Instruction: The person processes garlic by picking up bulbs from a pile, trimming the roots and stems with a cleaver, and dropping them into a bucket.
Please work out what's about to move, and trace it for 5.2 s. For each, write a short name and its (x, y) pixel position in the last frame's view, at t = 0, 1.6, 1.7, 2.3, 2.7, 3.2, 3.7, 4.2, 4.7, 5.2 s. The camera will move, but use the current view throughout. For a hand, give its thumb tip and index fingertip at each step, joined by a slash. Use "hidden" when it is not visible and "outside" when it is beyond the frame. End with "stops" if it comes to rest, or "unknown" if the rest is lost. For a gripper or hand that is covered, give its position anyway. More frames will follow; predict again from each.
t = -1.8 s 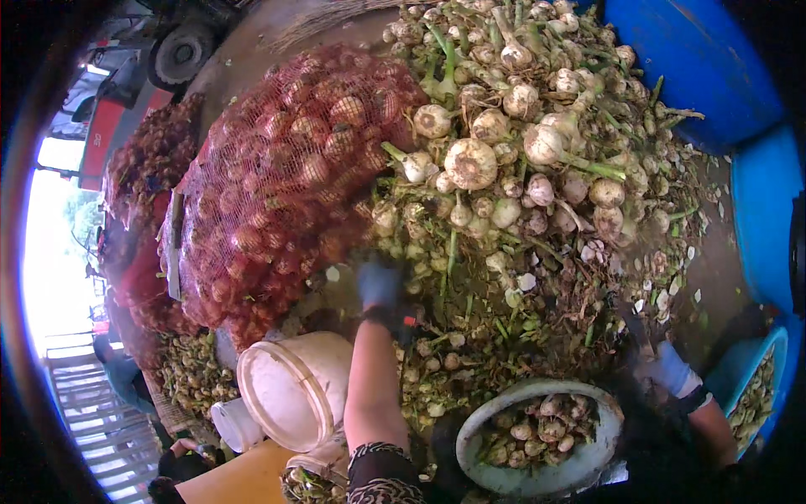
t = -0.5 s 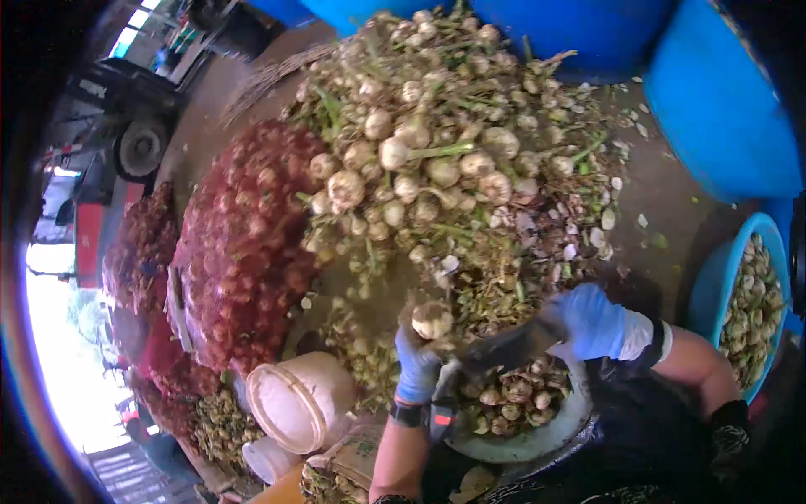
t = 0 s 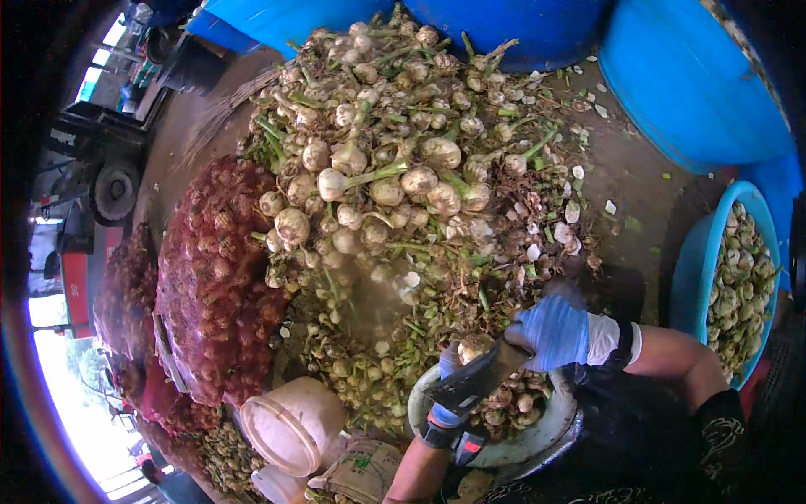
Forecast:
cleaver: (476, 377) (522, 330) (508, 303) (506, 289) (447, 376) (475, 372) (502, 280) (492, 286) (511, 298) (511, 297)
garlic bulb: (474, 350) (486, 369) hidden hidden hidden hidden hidden hidden hidden hidden
garlic bulb: hidden hidden hidden (324, 357) (408, 353) (462, 358) (442, 328) (478, 359) hidden hidden
left hand: (443, 340)/(490, 336) (484, 373)/(487, 356) (436, 373)/(428, 357) (341, 363)/(326, 360) (414, 343)/(411, 334) (479, 373)/(479, 349) (411, 326)/(435, 299) (492, 359)/(497, 346) (455, 382)/(450, 360) (354, 361)/(349, 354)
right hand: (523, 363)/(514, 337) (543, 341)/(549, 325) (538, 330)/(551, 324) (534, 327)/(543, 318) (497, 364)/(496, 339) (510, 355)/(505, 337) (514, 343)/(520, 326) (516, 318)/(519, 308) (530, 325)/(545, 321) (531, 327)/(543, 318)

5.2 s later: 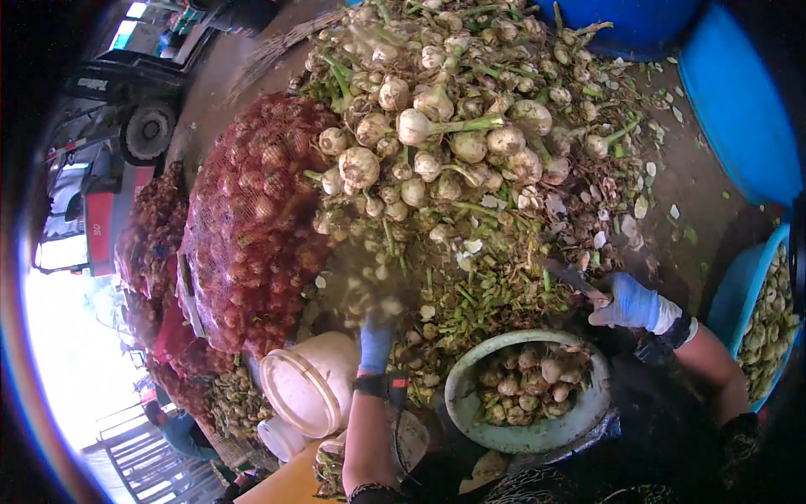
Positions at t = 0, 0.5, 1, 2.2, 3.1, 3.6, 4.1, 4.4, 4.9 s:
cleaver: (577, 281) (506, 352) (564, 311) (577, 289) (508, 349) (561, 287) (601, 240) (573, 270) (564, 299)
garlic bulb: (384, 307) (494, 319) hidden hidden hidden hidden hidden hidden hidden
garlic bulb: hidden hidden hidden (382, 301) (494, 315) (537, 358) (559, 298) (543, 326) hidden
left hand: (394, 320)/(389, 311) (471, 327)/(521, 305) (399, 353)/(381, 337) (396, 312)/(381, 304) (489, 305)/(498, 295) (557, 374)/(552, 349) (544, 297)/(568, 273) (562, 329)/(548, 318) (534, 320)/(528, 306)
right hand: (592, 316)/(603, 309) (557, 352)/(564, 322) (592, 319)/(596, 302) (597, 306)/(606, 293) (559, 346)/(561, 316) (599, 306)/(606, 294) (602, 313)/(605, 302) (594, 303)/(599, 291) (593, 329)/(604, 314)

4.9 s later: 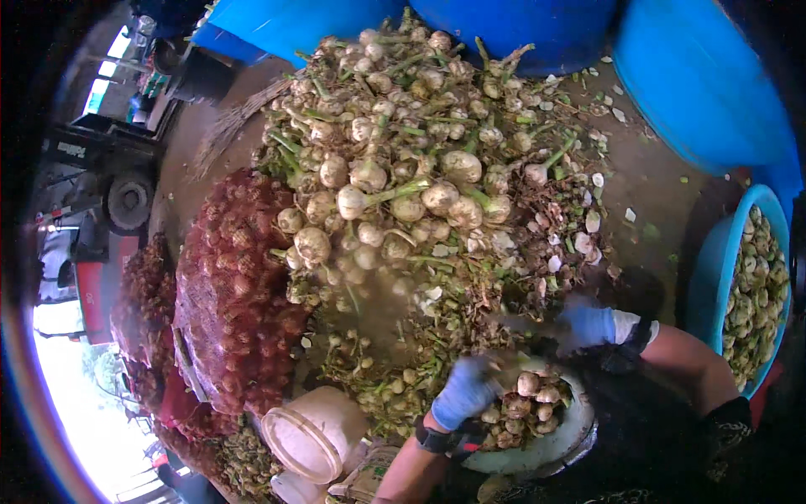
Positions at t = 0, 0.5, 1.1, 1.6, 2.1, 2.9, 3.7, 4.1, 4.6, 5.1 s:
cleaver: (529, 326) (533, 292) (521, 297) (492, 367) (508, 369) (520, 310) (533, 313) (491, 345) (502, 366) (552, 296)
large garlic bulb: (311, 246) (314, 239) (448, 328) (477, 334) (506, 346) (473, 323) hidden hidden hidden hidden
garlic bulb: hidden hidden hidden hidden hidden hidden (389, 280) (448, 313) (497, 341) (501, 363)
left hand: (491, 354)/(485, 342) (344, 251)/(322, 223) (470, 345)/(451, 313) (435, 321)/(496, 312) (502, 345)/(519, 338) (456, 326)/(468, 305) (401, 293)/(381, 277) (463, 321)/(451, 299) (502, 333)/(508, 326) (519, 402)/(504, 338)
right hand: (562, 348)/(572, 331) (558, 328)/(567, 319) (539, 335)/(551, 323) (542, 363)/(540, 333) (544, 361)/(553, 337) (549, 329)/(548, 318) (552, 333)/(557, 319) (535, 338)/(541, 321) (539, 360)/(542, 337) (579, 311)/(585, 303)

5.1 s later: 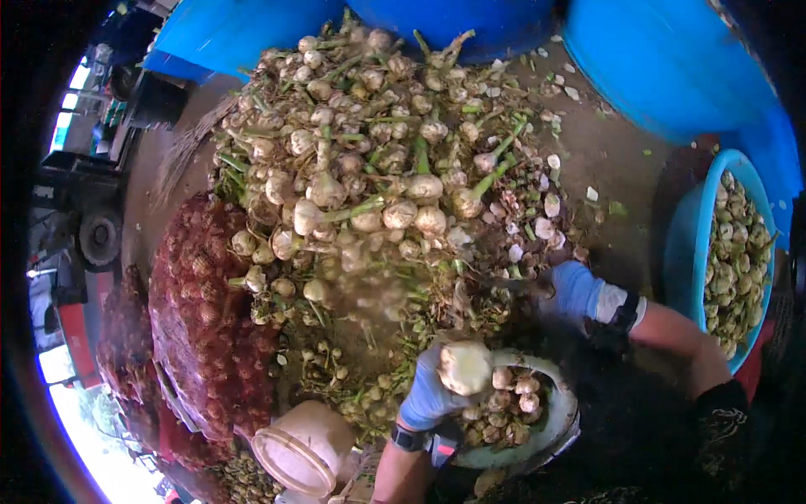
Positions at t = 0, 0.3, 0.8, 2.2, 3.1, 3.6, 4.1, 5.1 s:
cleaver: (516, 287) (499, 279) (497, 300) (467, 348) (468, 372) (489, 321) (499, 317) (514, 313)
garlic bulb: (465, 367) (436, 323) (482, 375) hidden hidden hidden hidden hidden
garlic bulb: hidden hidden hidden (397, 338) (460, 350) (488, 385) (508, 336) hidden
left hand: (489, 404)/(466, 340) (399, 339)/(444, 296) (506, 364)/(507, 342) (392, 333)/(395, 323) (479, 363)/(482, 351) (503, 396)/(502, 371) (520, 357)/(497, 316) (423, 354)/(422, 340)
right hand: (546, 300)/(552, 291) (518, 340)/(508, 315) (531, 322)/(534, 308) (508, 344)/(508, 325) (514, 356)/(514, 328) (535, 318)/(536, 305) (513, 343)/(514, 321) (535, 329)/(549, 310)

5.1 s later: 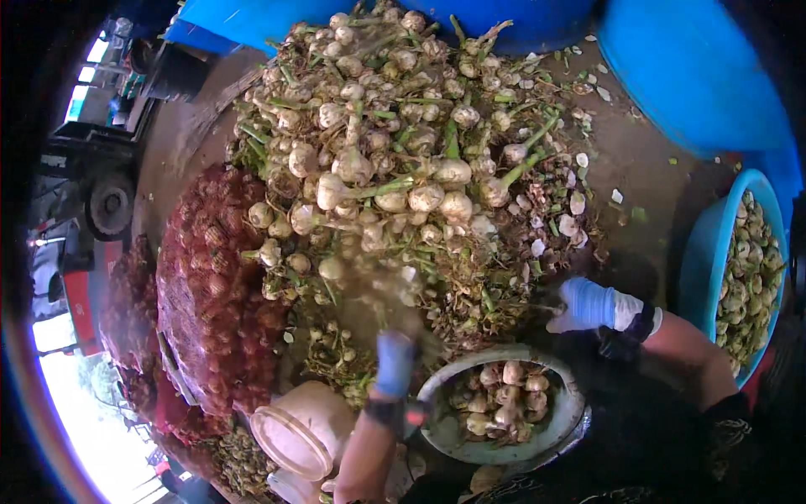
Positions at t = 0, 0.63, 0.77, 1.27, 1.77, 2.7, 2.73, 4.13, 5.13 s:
cleaver: (535, 306) (504, 319) (482, 342) (497, 347) (525, 272) (539, 289) (530, 287) (549, 268) (535, 272)
garlic bulb: hidden (424, 299) (455, 320) (485, 336) (477, 309) hidden hidden hidden hidden
left hand: (441, 339)/(442, 325) (429, 309)/(423, 292) (444, 323)/(451, 311) (487, 347)/(499, 332) (459, 322)/(483, 294) (478, 351)/(469, 325) (468, 334)/(450, 306) (433, 290)/(416, 279) (352, 370)/(346, 369)
right hand: (555, 325)/(570, 307) (543, 321)/(550, 303) (527, 338)/(531, 314) (535, 337)/(541, 315) (540, 335)/(553, 322) (557, 325)/(565, 314) (559, 323)/(564, 315) (569, 310)/(574, 306) (556, 311)/(562, 308)

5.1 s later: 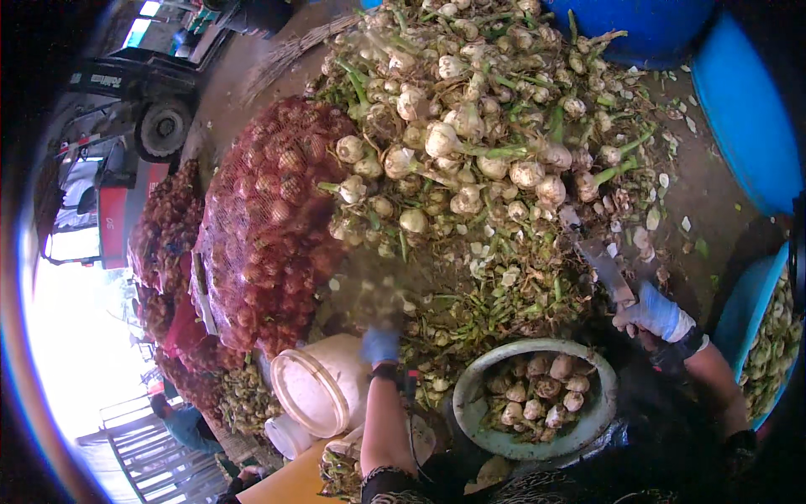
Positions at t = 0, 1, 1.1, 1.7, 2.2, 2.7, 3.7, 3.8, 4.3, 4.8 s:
cleaver: (607, 272) (529, 352) (529, 355) (599, 282) (613, 260) (636, 238) (614, 271) (617, 266) (614, 273) (606, 269)
garlic bulb: hidden (508, 310) (524, 320) (557, 334) (563, 321) (551, 321) hidden hidden hidden hidden
left hand: (388, 332)/(381, 330) (512, 303)/(518, 291) (505, 302)/(543, 302) (582, 359)/(572, 326) (548, 309)/(559, 293) (564, 313)/(561, 309) (519, 242)/(514, 222) (523, 263)/(515, 238) (421, 327)/(416, 311) (436, 217)/(425, 197)
right hand: (618, 315)/(623, 313) (581, 352)/(582, 320) (583, 354)/(584, 320) (614, 303)/(624, 295) (620, 324)/(628, 315) (628, 295)/(635, 291) (625, 313)/(633, 313) (624, 313)/(632, 313) (623, 315)/(630, 312) (625, 310)/(630, 303)

